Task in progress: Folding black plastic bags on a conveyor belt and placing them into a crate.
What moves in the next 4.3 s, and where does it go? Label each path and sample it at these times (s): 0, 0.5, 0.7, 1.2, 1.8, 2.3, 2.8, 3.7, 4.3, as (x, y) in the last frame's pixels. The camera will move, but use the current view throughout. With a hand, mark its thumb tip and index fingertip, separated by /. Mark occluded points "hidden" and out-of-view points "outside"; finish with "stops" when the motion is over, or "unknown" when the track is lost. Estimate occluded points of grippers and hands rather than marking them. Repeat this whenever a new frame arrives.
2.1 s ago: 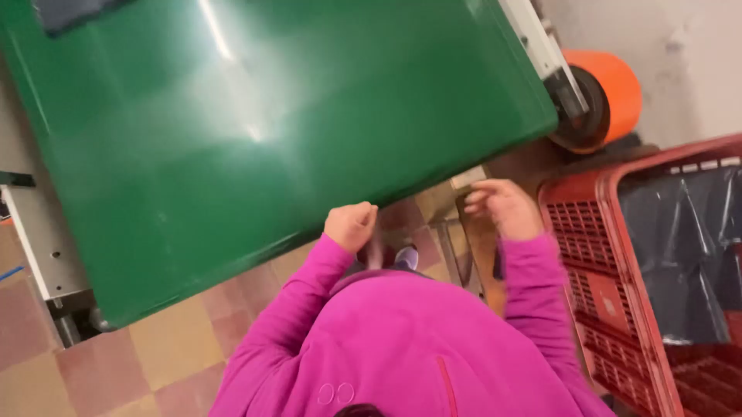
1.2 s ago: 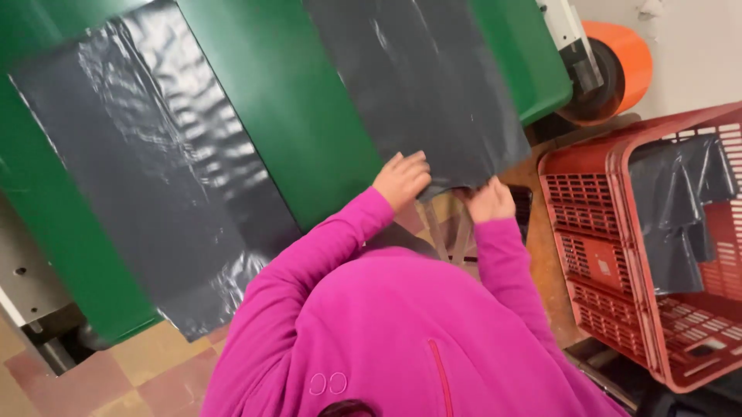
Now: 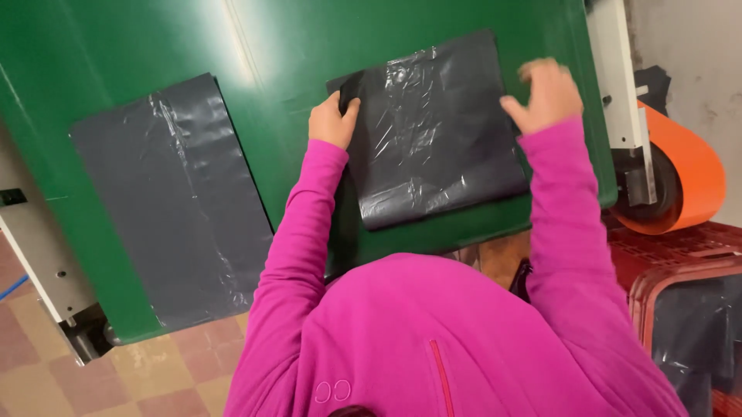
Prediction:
black plastic bag: (427, 130) (434, 109) (442, 131) (448, 144) (458, 145) (443, 187) (425, 188) (421, 169) (421, 169)
black plastic bag: (172, 199) (172, 199) (172, 199) (172, 199) (172, 199) (172, 199) (172, 199) (242, 237) (226, 163)
left hand: (356, 99)/(345, 101) (448, 151)/(442, 119) (386, 119)/(414, 106) (366, 153)/(351, 133) (445, 179)/(434, 128) (412, 246)/(400, 241) (395, 178)/(381, 177) (220, 310)/(219, 306) (108, 185)/(132, 179)

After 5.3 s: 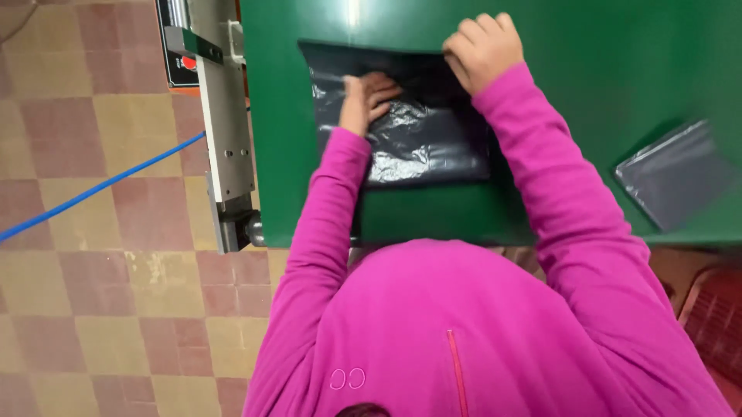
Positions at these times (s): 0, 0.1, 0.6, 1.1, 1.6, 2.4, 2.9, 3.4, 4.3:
black plastic bag: (677, 174) (677, 174) (677, 174) (677, 174) (677, 174) (690, 142) (697, 125) outside hidden
black plastic bag: (403, 116) (403, 129) (410, 161) (425, 176) (461, 147) outside outside outside hidden
left hand: (376, 89)/(394, 88) (309, 80)/(363, 81) (353, 178)/(331, 148) (397, 153)/(398, 170) (427, 113)/(408, 108) (709, 81)/(688, 68) (692, 93)/(673, 65) outside (599, 279)/(615, 262)
right hand: (450, 59)/(451, 53) (457, 98)/(457, 97) (462, 174)/(456, 165) (411, 215)/(397, 202) (468, 151)/(454, 144) outside (709, 131)/outside outside outside

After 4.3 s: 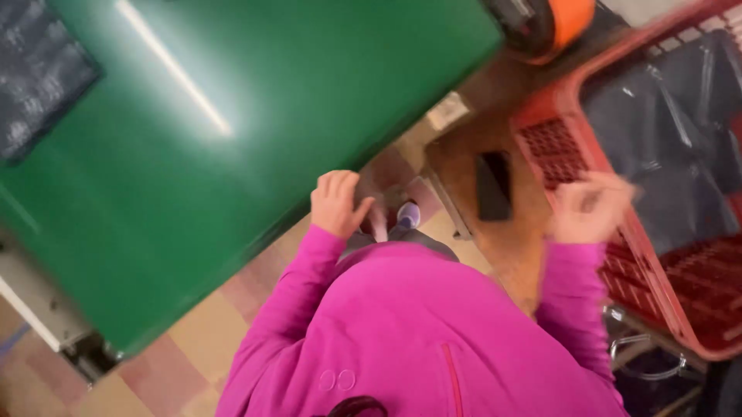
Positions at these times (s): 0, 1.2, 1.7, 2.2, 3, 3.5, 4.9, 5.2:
black plastic bag: hidden (284, 100) (275, 79) (261, 61) (280, 89) (300, 82) stops
left hand: (367, 198)/(354, 176) (211, 117)/(216, 119) (192, 79)/(186, 82) (252, 77)/(233, 53) (205, 118)/(207, 111) (294, 106)/(276, 65) (207, 154)/(204, 163) (171, 290)/(179, 287)
right hand: (580, 198)/(587, 189) (375, 96)/(372, 67) (323, 43)/(336, 28) outside (327, 96)/(314, 90) (271, 94)/(268, 47) (343, 154)/(344, 160) (288, 226)/(285, 216)

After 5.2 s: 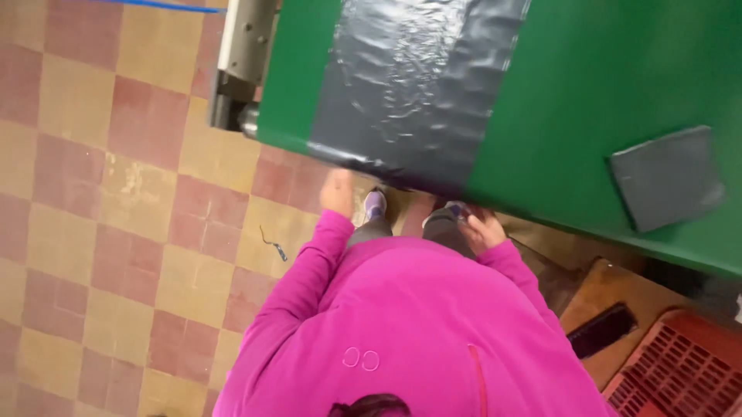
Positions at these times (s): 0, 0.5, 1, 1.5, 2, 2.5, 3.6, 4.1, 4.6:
black plastic bag: (417, 87) (432, 118) (448, 9) (432, 18) (433, 3) (431, 23) (466, 57) (607, 94) (658, 117)
left hand: (346, 172)/(348, 172) (338, 188)/(332, 189) outside outside outside (367, 18)/outside (450, 20)/(430, 16) (590, 64)/(589, 47) (665, 80)/(655, 66)
right hand: (470, 218)/(466, 201) (475, 233)/(490, 236) outside outside outside (474, 57)/(470, 48) (475, 81)/(472, 74) (624, 127)/(648, 125) (690, 133)/(737, 134)

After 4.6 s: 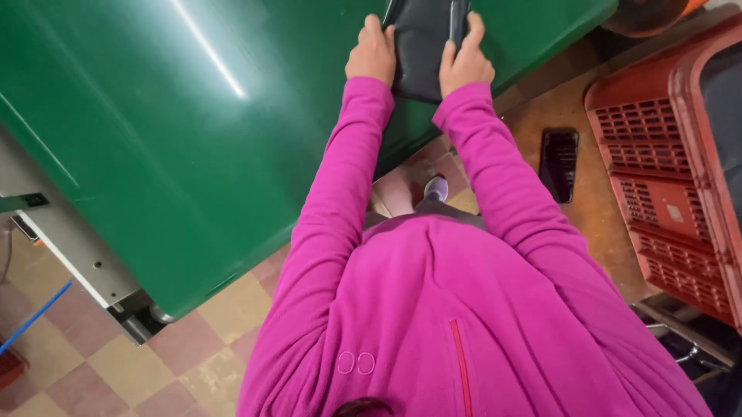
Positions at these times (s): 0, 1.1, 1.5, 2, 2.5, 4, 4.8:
black plastic bag: (424, 46) outside hidden hidden hidden hidden hidden
black plastic bag: hidden hidden hidden (287, 16) (331, 82) (298, 32) (319, 68)
left hand: (392, 28)/(375, 27) (612, 171)/(653, 146) (453, 166)/(435, 174) (382, 191)/(367, 175) (365, 197)/(366, 188) (278, 32)/(292, 19) (301, 96)/(269, 69)
right hand: (450, 41)/(477, 12) outside outside (450, 174)/(440, 167) (431, 161)/(435, 145) unknown

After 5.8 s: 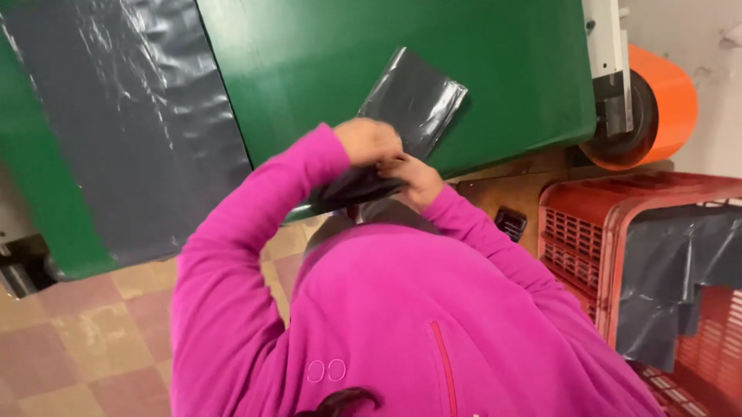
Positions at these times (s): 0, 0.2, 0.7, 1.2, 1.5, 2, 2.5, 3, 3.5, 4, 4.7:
black plastic bag: (400, 122) (404, 114) (300, 130) stops
black plastic bag: (128, 122) (128, 122) (128, 122) (128, 122) (152, 129) (46, 157) (108, 103) (119, 101) (122, 149) (117, 160) (173, 146)
left hand: (392, 152)/(386, 159) (364, 101)/(367, 126) (332, 136)/(314, 135) (190, 243)/(164, 247) (173, 228)/(178, 227) (9, 202)/(25, 181) (55, 110)/(33, 94) (99, 102)/(116, 89) (29, 151)/(63, 134) (130, 216)/(127, 212) (141, 130)/(116, 128)
right hand: (392, 185)/(385, 164) (425, 144)/(418, 138) (438, 144)/(442, 140) (319, 193)/(321, 192) (298, 188)/(314, 188) (180, 154)/(175, 138) (163, 42)/(162, 20) (169, 37)/(161, 12) (188, 157)/(172, 154) (147, 219)/(113, 199) (216, 161)/(214, 155)

